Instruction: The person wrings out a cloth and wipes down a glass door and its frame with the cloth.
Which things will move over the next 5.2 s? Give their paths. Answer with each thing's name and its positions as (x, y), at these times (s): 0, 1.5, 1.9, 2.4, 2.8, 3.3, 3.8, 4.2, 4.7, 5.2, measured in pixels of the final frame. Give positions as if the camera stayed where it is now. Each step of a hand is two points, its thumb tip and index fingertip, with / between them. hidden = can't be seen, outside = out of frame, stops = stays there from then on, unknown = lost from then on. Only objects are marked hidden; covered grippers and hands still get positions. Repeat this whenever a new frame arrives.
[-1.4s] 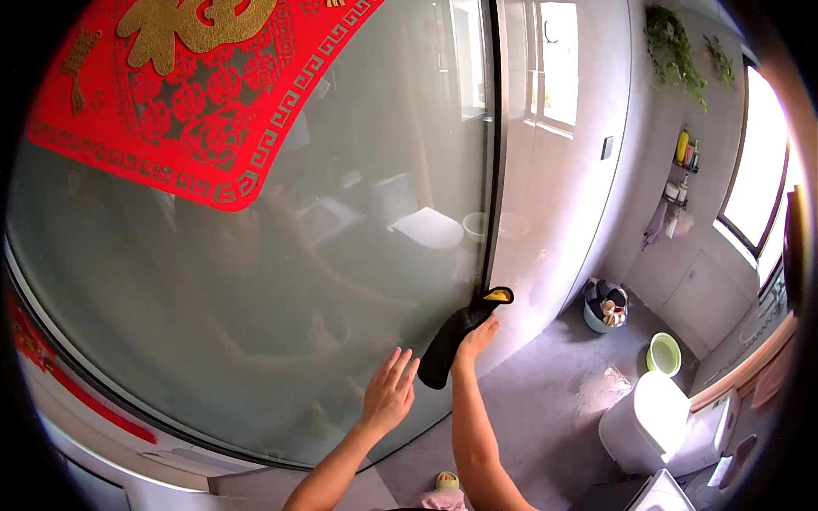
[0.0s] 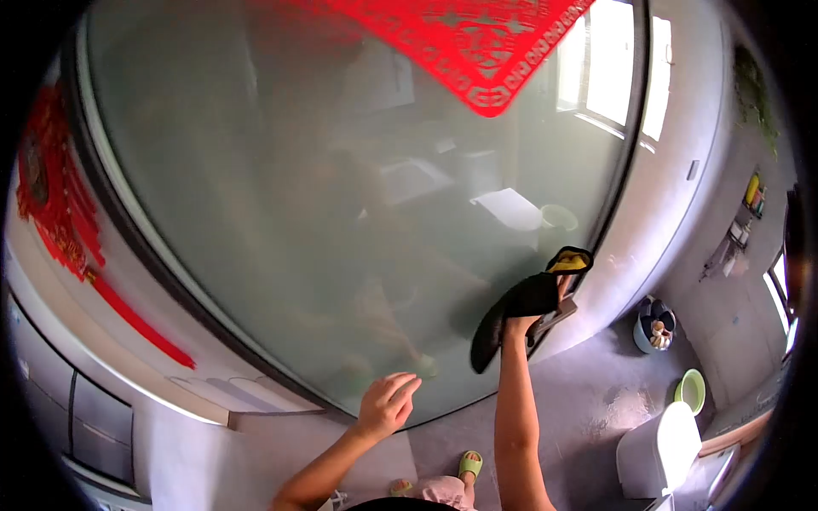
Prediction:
yellow and black cleaning cloth: (527, 301) (106, 222) (247, 384) (127, 358) (75, 243) hidden (48, 133) (124, 319) hidden (77, 127)
left hand: (408, 394)/(419, 382) (172, 377)/(158, 362) (176, 388)/(163, 373) (163, 371)/(109, 354) (96, 204)/(38, 179) unknown
right hand: (537, 279)/(562, 269) (98, 193)/(62, 142) (237, 366)/(216, 353) (122, 402)/(94, 354) (157, 219)/(115, 173) (181, 231)/(134, 177) (164, 237)/(127, 183) (117, 290)/(80, 253) (70, 194)/(52, 125) (80, 200)/(50, 126)

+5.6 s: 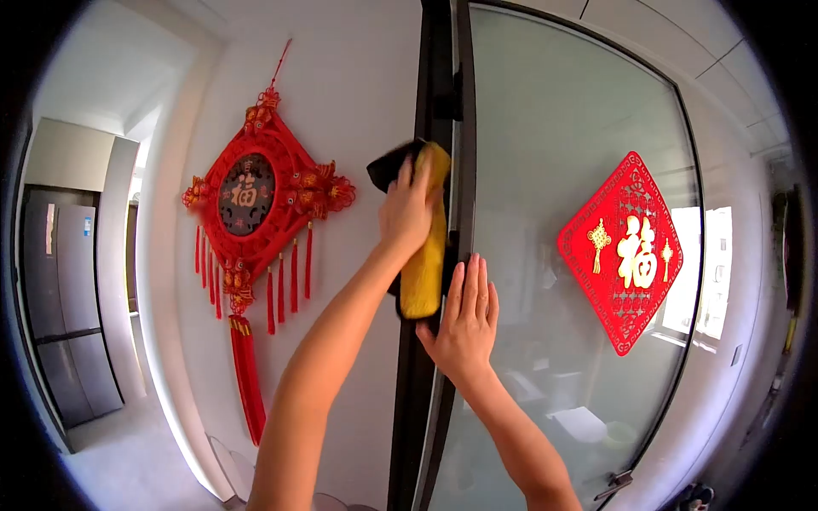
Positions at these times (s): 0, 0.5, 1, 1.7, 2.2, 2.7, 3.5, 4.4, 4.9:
yellow and black cleaning cloth: (421, 230) (406, 182) (413, 269) (414, 349) (406, 420) (391, 479) (468, 392) outside outside
left hand: (435, 189)/(424, 151) (437, 152)/(446, 121) (429, 240)/(430, 195) (431, 313)/(401, 266) (412, 399)/(397, 367) (390, 467)/(378, 441) (394, 420)/(393, 405) (440, 467)/(452, 459) (458, 508)/(450, 498)
right hand: (422, 318)/(464, 265) (433, 312)/(463, 265) (461, 312)/(463, 265) (457, 315)/(462, 265) (454, 365)/(458, 328) (412, 496)/(425, 457) (429, 378)/(437, 371) outside/(480, 473) (484, 492)/(472, 488)

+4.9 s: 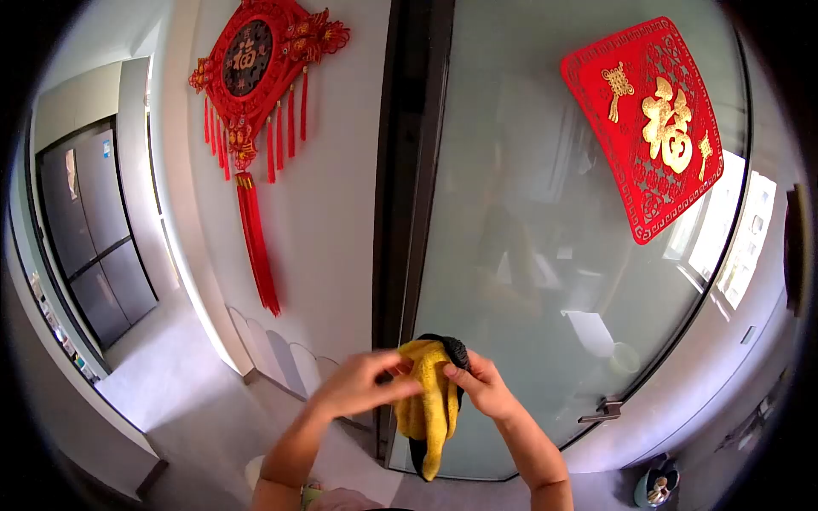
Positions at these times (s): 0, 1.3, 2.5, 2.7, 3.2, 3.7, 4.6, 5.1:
yellow and black cleaning cloth: (429, 393) (393, 232) (395, 347) (379, 314) (361, 217) (365, 263) (362, 275) (381, 362)
left hand: (412, 379)/(408, 364) (343, 272)/(354, 280) (341, 287)/(353, 291) (329, 293)/(339, 296) (329, 297)/(337, 300) (332, 298)/(340, 293) (329, 316)/(337, 317) (327, 317)/(335, 320)
right hand: (445, 365)/(434, 358) (410, 218)/(414, 175) (397, 341)/(398, 321) (383, 315)/(386, 286) (375, 201)/(366, 166) (367, 252)/(368, 221) (370, 268)/(368, 243) (373, 354)/(378, 341)

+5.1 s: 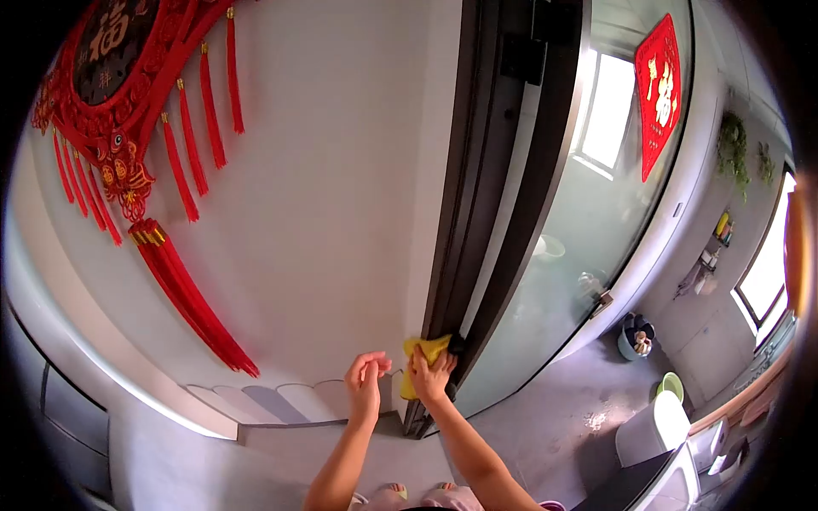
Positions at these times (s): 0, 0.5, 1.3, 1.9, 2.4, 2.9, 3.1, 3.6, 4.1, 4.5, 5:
yellow and black cleaning cloth: (431, 363) (454, 275) (435, 337) (418, 371) (429, 286) (423, 380) (430, 346) (430, 357) (421, 393) (419, 379) (407, 407)
left hand: (374, 359)/(384, 356) (394, 364)/(405, 362) (374, 354)/(384, 353) (356, 366)/(368, 370) (382, 359)/(392, 355) (391, 377)/(390, 354) (394, 382)/(392, 362) (394, 372)/(398, 354) (396, 391)/(400, 379) (405, 393)/(408, 384) (396, 417)/(397, 408)
right hand: (411, 359)/(416, 345) (425, 260)/(459, 227) (417, 323)/(446, 302) (413, 355)/(443, 352) (432, 255)/(473, 233) (413, 372)/(439, 361) (416, 331)/(449, 315) (412, 351)/(429, 343) (410, 387)/(424, 377) (412, 364)/(435, 365) (407, 392)/(423, 392)

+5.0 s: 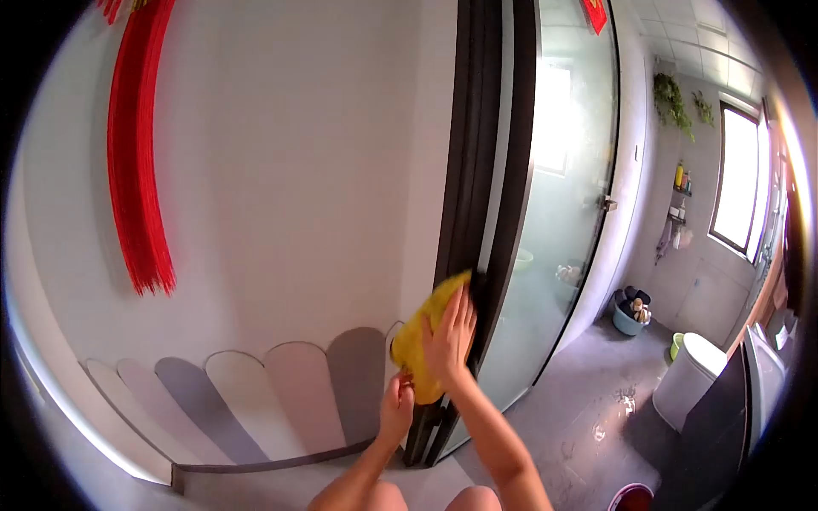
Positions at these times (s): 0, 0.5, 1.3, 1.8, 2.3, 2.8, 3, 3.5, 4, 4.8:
yellow and black cleaning cloth: (432, 337) (433, 340) (425, 387) (427, 424) (428, 438) (423, 445) (423, 453) (476, 354) (448, 432) (437, 441)
left hand: (409, 386)/(406, 373) (388, 387)/(390, 372) (396, 410)/(401, 402) (390, 427)/(394, 422) (395, 427)/(398, 421) (400, 427)/(405, 421) (407, 429)/(412, 425) (408, 428)/(412, 423) (410, 431)/(413, 423) (410, 435)/(414, 423)
right hand: (425, 314)/(459, 285) (425, 322)/(458, 301) (416, 383)/(440, 369) (412, 425)/(416, 417) (407, 441)/(411, 434) (411, 442)/(419, 432) (417, 455)/(425, 442) (462, 349)/(483, 323) (444, 430)/(457, 417) (424, 440)/(428, 428)

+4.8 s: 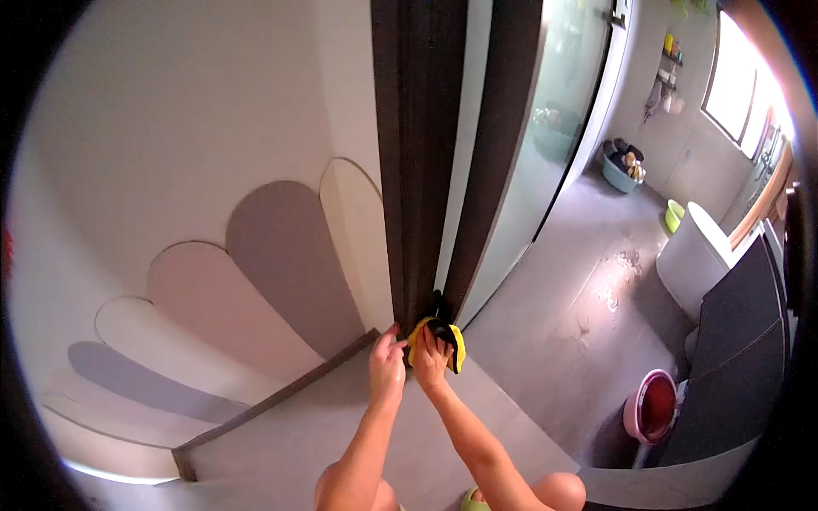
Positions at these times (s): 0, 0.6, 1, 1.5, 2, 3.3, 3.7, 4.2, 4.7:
yellow and black cleaning cloth: (435, 344) (399, 341) (400, 357) (414, 359) (442, 348) (452, 297) (457, 298) (497, 142) hidden
left hand: (395, 348)/(397, 326) (365, 343)/(363, 328) (376, 348)/(375, 334) (403, 366)/(401, 341) (402, 370)/(397, 342) (396, 341)/(393, 321) (406, 350)/(398, 324) (425, 250)/(427, 226) unknown
right hand: (417, 344)/(419, 327) (383, 334)/(409, 320) (393, 356)/(420, 345) (413, 366)/(417, 355) (429, 342)/(457, 328) (451, 265)/(497, 241) (446, 273)/(503, 241) (459, 135)/(541, 72) unknown

